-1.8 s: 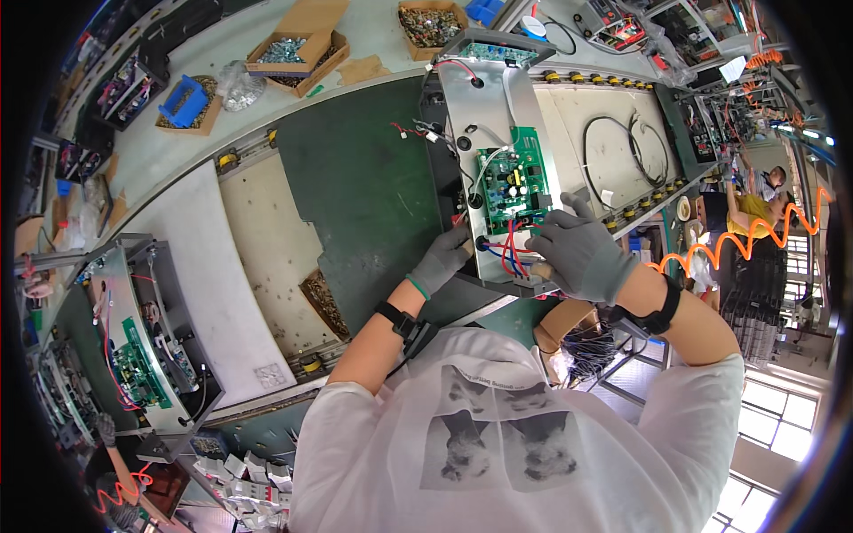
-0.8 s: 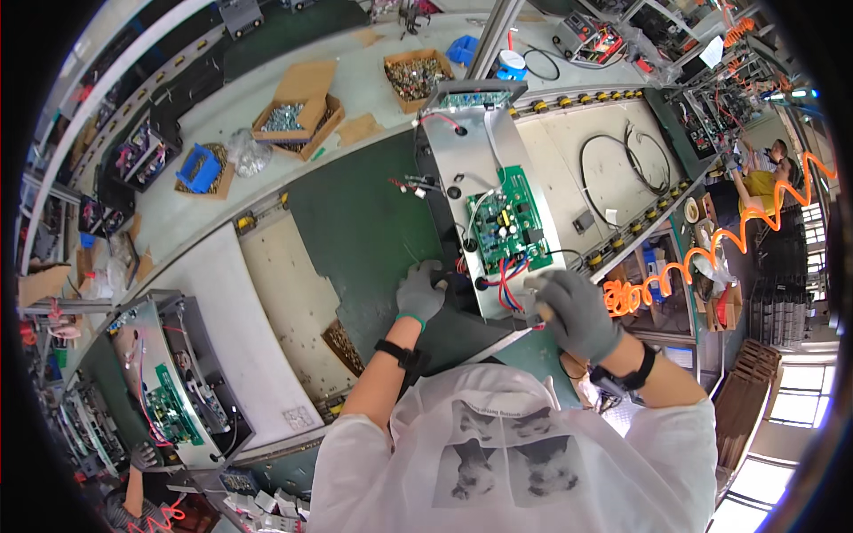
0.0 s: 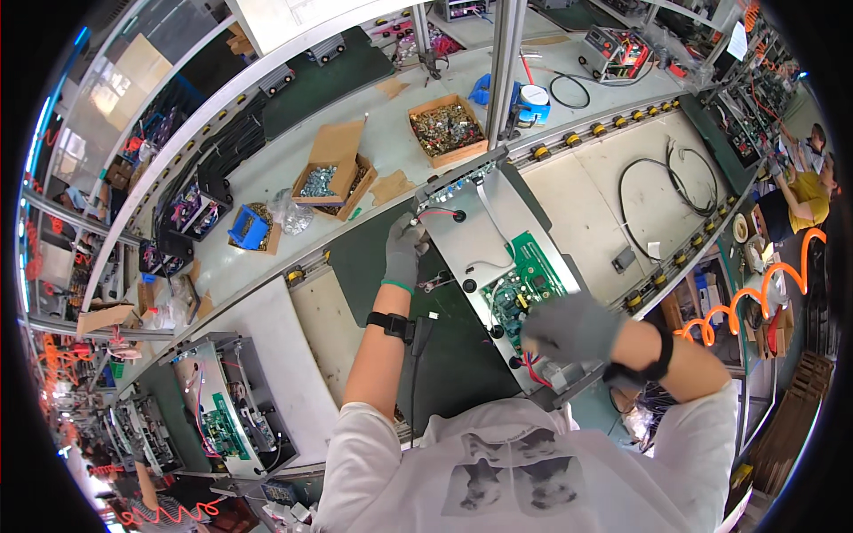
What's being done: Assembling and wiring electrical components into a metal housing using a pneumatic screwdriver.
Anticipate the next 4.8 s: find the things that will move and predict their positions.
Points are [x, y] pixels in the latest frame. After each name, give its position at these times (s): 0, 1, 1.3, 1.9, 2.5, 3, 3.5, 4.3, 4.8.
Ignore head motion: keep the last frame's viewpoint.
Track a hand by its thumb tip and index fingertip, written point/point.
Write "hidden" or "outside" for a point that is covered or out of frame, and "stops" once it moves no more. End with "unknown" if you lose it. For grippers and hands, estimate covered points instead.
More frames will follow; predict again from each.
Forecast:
left hand: [424, 226]/[412, 217] [500, 285]/[489, 270] [500, 291]/[486, 269] [502, 288]/[495, 276] [470, 302]/[470, 296] [477, 308]/[476, 297] [470, 274]/[477, 270] [483, 279]/[478, 267] [486, 280]/[480, 268]
right hand: [535, 346]/[534, 339] [511, 265]/[509, 255] [499, 284]/[505, 267] [524, 256]/[515, 255] [513, 273]/[512, 266] [451, 235]/[445, 229] [480, 254]/[462, 246] [459, 209]/[470, 213] [456, 210]/[469, 210]

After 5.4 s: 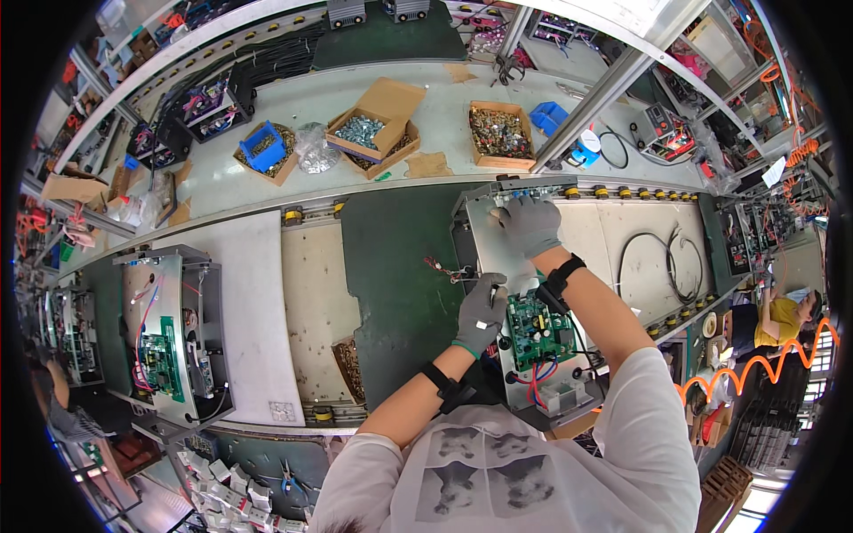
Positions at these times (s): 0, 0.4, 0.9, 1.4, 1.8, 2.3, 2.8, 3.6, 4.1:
left hand: [503, 291]/[500, 278] [504, 291]/[500, 279] [502, 296]/[501, 282] [486, 308]/[483, 287] [478, 310]/[481, 293] [491, 351]/[489, 336] [481, 334]/[476, 329] [494, 328]/[494, 319] [492, 333]/[490, 327]
right hand: [499, 213]/[515, 213] [504, 208]/[508, 195] [503, 207]/[481, 189] [519, 242]/[507, 218] [513, 324]/[515, 319] [516, 337]/[520, 332] [507, 325]/[516, 317] [516, 332]/[519, 327] [507, 336]/[497, 332]

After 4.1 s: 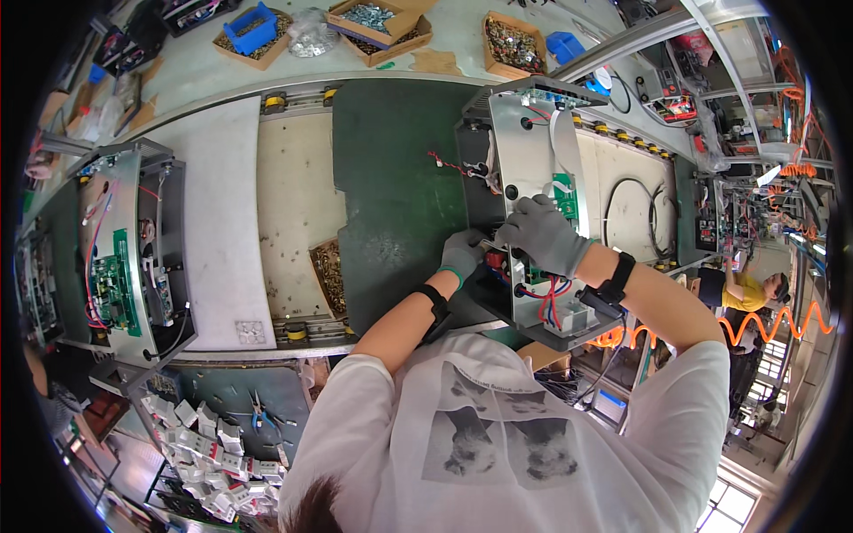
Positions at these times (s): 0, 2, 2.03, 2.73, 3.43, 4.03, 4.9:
left hand: [485, 246]/[483, 240] [507, 220]/[505, 226] [506, 217]/[504, 221] [517, 222]/[516, 214] [519, 214]/[525, 202] [534, 200]/[542, 193] [526, 201]/[530, 196]
right hand: [518, 246]/[508, 240] [547, 197]/[540, 193] [544, 196]/[537, 192] [539, 199]/[524, 192] [562, 207]/[556, 198] [588, 233]/[591, 208] [588, 292]/[595, 284]

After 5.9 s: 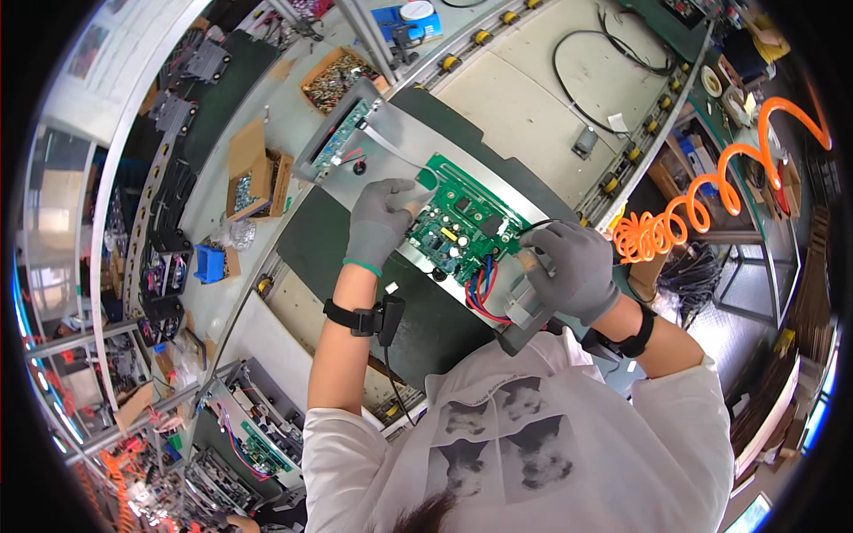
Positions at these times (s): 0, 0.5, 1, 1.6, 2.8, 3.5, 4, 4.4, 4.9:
left hand: [411, 204]/[405, 188] [412, 282]/[397, 267] [425, 270]/[416, 258] [426, 261]/[422, 250] [422, 274]/[411, 258] [428, 240]/[420, 225] [422, 237]/[416, 227] [425, 234]/[423, 223] [426, 232]/[424, 220]
right hand: [531, 256]/[533, 247] [434, 278]/[407, 261] [434, 265]/[428, 257] [441, 220]/[454, 213] [442, 223]/[453, 216] stops

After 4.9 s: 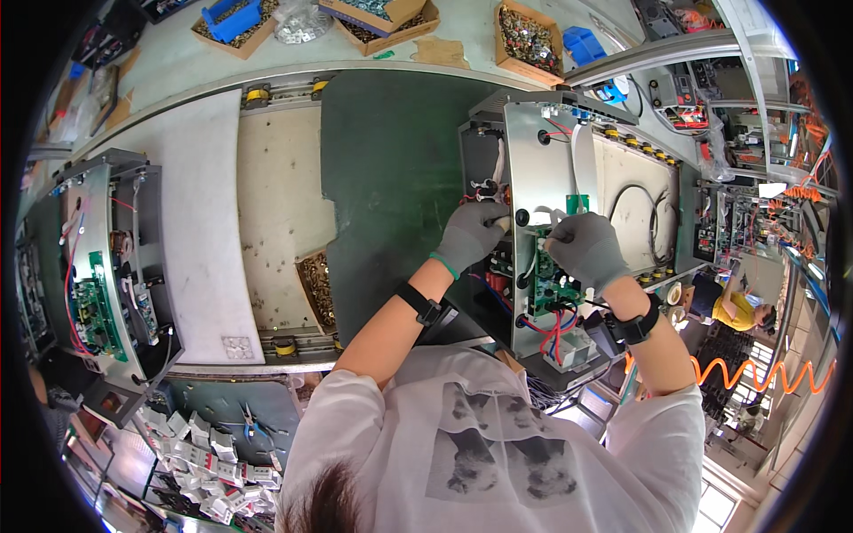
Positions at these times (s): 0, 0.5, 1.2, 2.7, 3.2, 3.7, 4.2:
left hand: [506, 224]/[510, 213] [506, 221]/[510, 216] [507, 218]/[512, 213] [548, 259]/[545, 246] [543, 247]/[531, 234] [557, 257]/[547, 227] [522, 242]/[523, 233]
right hand: [551, 242]/[558, 244] [551, 236]/[553, 241] [541, 243]/[549, 240] [559, 236]/[546, 241] [569, 243]/[564, 229] [572, 246]/[564, 242] [562, 242]/[562, 238]

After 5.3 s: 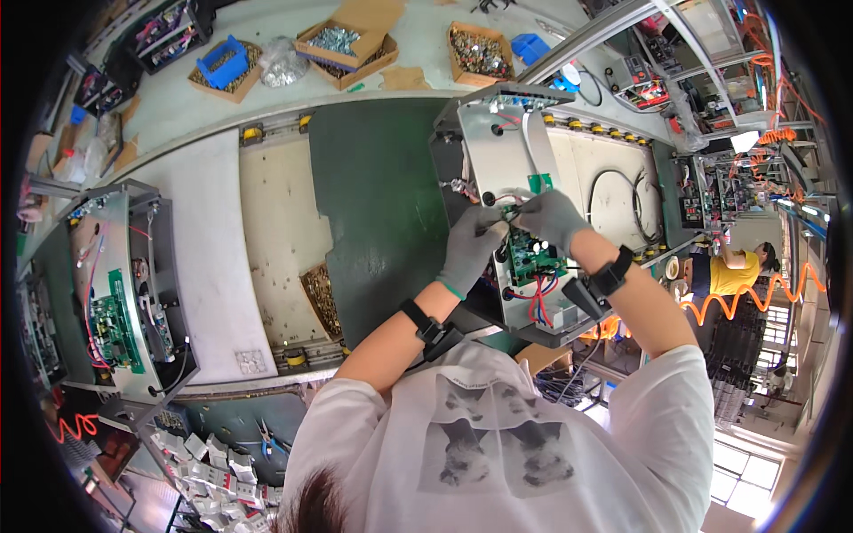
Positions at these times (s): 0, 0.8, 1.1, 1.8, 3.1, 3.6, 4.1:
metal housing with green circuit board: [514, 209] [505, 225] [468, 238] [456, 211] [512, 221] [515, 221] [494, 206]
left hand: [497, 227]/[496, 216] [446, 226]/[450, 224] [479, 232]/[484, 225] [434, 259]/[409, 240] [343, 294]/[329, 283] [314, 285]/[314, 278] [309, 270]/[306, 263]
right hand: [518, 222]/[522, 224] [572, 331]/[600, 311] [597, 241]/[606, 215] [552, 259]/[570, 246] [609, 261]/[611, 262] [603, 288]/[613, 281] [521, 338]/[541, 336]

